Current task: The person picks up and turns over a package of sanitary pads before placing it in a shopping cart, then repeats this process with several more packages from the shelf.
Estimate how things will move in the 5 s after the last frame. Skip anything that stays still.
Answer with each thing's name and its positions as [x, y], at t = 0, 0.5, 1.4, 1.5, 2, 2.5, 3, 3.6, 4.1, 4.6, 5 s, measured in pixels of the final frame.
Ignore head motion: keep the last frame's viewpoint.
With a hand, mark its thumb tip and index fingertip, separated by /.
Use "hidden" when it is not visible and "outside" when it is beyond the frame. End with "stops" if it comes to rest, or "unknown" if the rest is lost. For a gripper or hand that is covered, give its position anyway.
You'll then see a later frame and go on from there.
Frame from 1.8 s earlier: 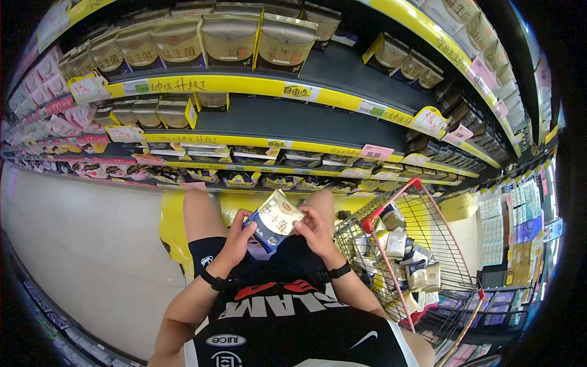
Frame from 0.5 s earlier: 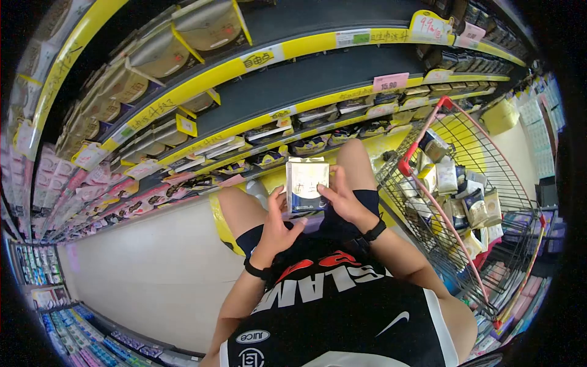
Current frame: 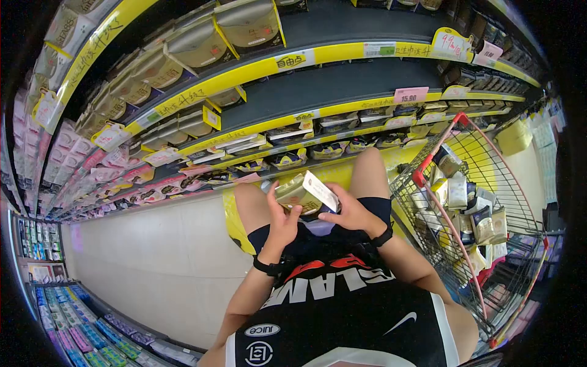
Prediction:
gold and navy sanitary pad pack: [305, 195] [304, 194] [229, 101] [229, 101] [225, 106] [228, 112] stops
left hand: [302, 204]/[279, 183] [299, 194]/[278, 174] [245, 106]/[215, 94] [243, 105]/[212, 93] [236, 105]/[207, 96] [238, 120]/[210, 100] [221, 122]/[205, 104] [226, 130]/[202, 113] [317, 228]/[313, 222] [322, 226]/[319, 219] [321, 225]/[319, 218]
right hand: [321, 215]/[322, 187] [330, 205]/[331, 183] [362, 173]/[356, 172] [363, 173]/[356, 172] [363, 170]/[353, 169] [363, 169]/[353, 169] [361, 170]/[351, 171] [360, 171]/[352, 172] [351, 180]/[348, 180] [472, 120]/[464, 115] [453, 192]/[460, 195]

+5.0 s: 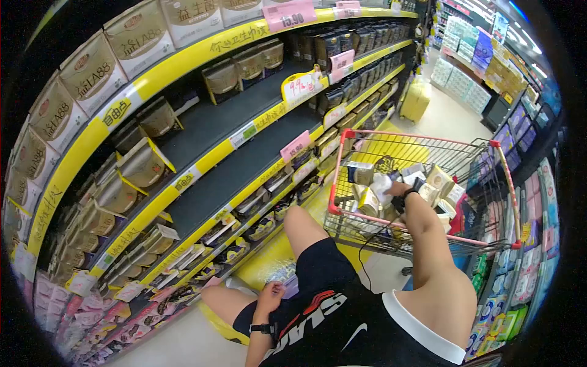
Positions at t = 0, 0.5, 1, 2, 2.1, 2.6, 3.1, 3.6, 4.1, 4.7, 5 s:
gold and navy sanitary pad pack: [382, 186] [366, 174] [270, 259] [262, 270] [267, 267] [239, 171] [182, 122] [170, 126] [181, 108] [230, 213] [201, 188]
left hand: [285, 289]/[281, 285] [283, 286]/[279, 283] [250, 275]/[267, 269] [253, 283]/[238, 271] [256, 281]/[241, 270] [251, 281]/[243, 275] [243, 287]/[237, 283] [246, 289]/[242, 286] [248, 289]/[245, 287] [256, 287]/[253, 285] [248, 292]/[246, 290]
right hand: [382, 191]/[391, 187] [370, 180]/[373, 168] [286, 263]/[268, 242] [274, 268]/[264, 247] [274, 266]/[265, 243] [250, 185]/[253, 147] [196, 127]/[185, 99] [183, 132]/[169, 106] [185, 115]/[194, 88] [237, 213]/[232, 196] [206, 190]/[202, 173]

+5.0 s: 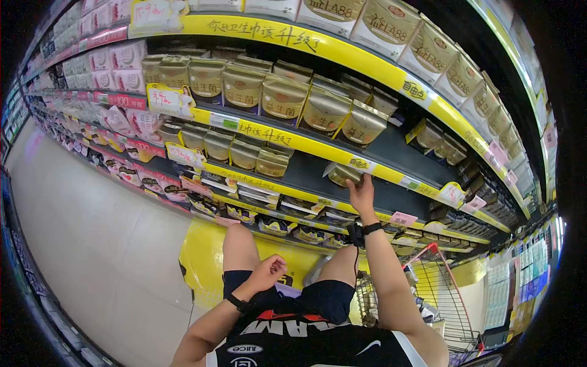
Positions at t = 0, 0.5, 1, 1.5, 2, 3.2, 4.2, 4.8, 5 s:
gold and navy sanitary pad pack: [343, 174] [304, 171] stops
gold and navy sanitary pad pack: hidden hidden hidden hidden hidden [429, 269] [304, 259] [319, 258] [318, 256]
left hand: [287, 269]/[284, 266] [282, 269]/[280, 265] [287, 271]/[284, 266] [298, 272]/[296, 267] [307, 275]/[307, 272] [309, 282]/[309, 277] [308, 277]/[303, 254] [321, 274]/[310, 249] [318, 272]/[312, 250]
right hand: [347, 180]/[357, 168] [312, 176]/[317, 161] [314, 181]/[323, 161] [386, 219]/[373, 212] [457, 258]/[454, 256] [433, 270]/[439, 269] [324, 260]/[319, 248] [336, 268]/[343, 250] [334, 269]/[339, 250]

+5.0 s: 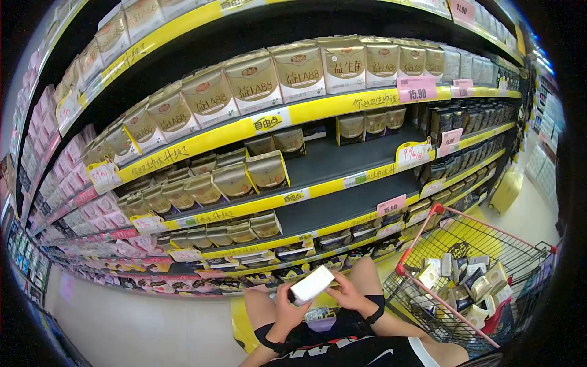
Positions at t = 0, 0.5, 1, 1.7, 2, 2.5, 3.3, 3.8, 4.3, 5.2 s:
gold and navy sanitary pad pack: [312, 285] [318, 288] [320, 287] [324, 285] [322, 291] [320, 293] [321, 283] [309, 211] [290, 210] hidden
left hand: [311, 299]/[295, 284] [317, 307]/[303, 283] [317, 309]/[304, 282] [327, 309]/[304, 281] [331, 309]/[308, 277] [328, 311]/[306, 281] [311, 303]/[305, 289] [305, 312]/[301, 301] [285, 315]/[280, 307] [287, 316]/[282, 308]
right hand: [325, 290]/[324, 273] [330, 281]/[328, 270] [333, 282]/[332, 267] [339, 279]/[327, 265] [331, 282]/[322, 265] [329, 283]/[323, 267] [327, 279]/[330, 264] [314, 215]/[319, 203] [293, 208]/[295, 199] [278, 214]/[272, 202]

